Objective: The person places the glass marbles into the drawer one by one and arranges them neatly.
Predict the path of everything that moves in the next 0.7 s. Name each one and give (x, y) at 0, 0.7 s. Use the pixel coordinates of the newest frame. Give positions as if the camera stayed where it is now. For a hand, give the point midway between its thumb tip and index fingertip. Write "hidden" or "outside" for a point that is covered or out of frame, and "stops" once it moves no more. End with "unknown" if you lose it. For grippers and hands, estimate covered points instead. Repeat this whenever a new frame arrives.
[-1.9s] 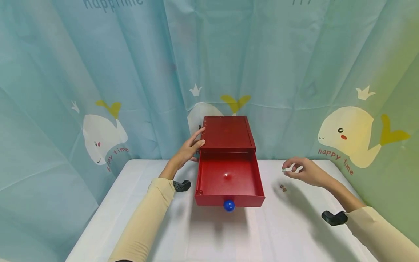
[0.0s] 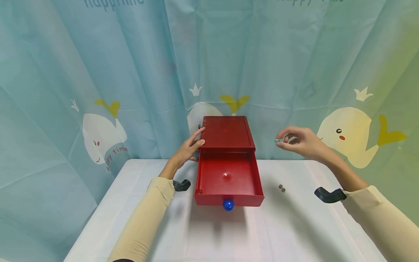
greenish glass marble: (277, 140) (246, 144)
right hand: (278, 144) (248, 147)

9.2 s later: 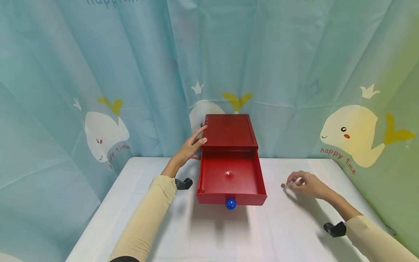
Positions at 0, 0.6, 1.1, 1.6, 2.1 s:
amber glass marble: (287, 183) (287, 167) (285, 150) (279, 135) (272, 133)
right hand: (290, 186) (288, 170) (286, 153) (281, 139) (273, 137)

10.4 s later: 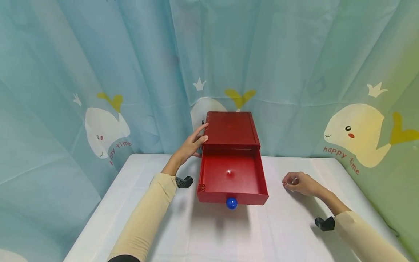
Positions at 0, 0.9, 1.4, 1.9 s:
reddish-brown glass marble: (285, 184) (287, 162) (286, 146) (281, 135)
right hand: (285, 187) (287, 165) (287, 151) (282, 140)

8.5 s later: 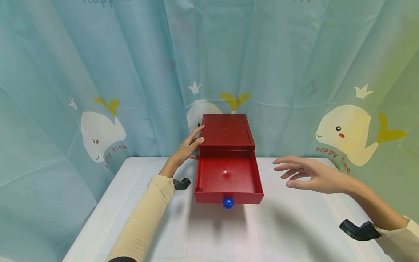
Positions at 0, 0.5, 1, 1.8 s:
right hand: (282, 175) (289, 191) (285, 209) (242, 223)

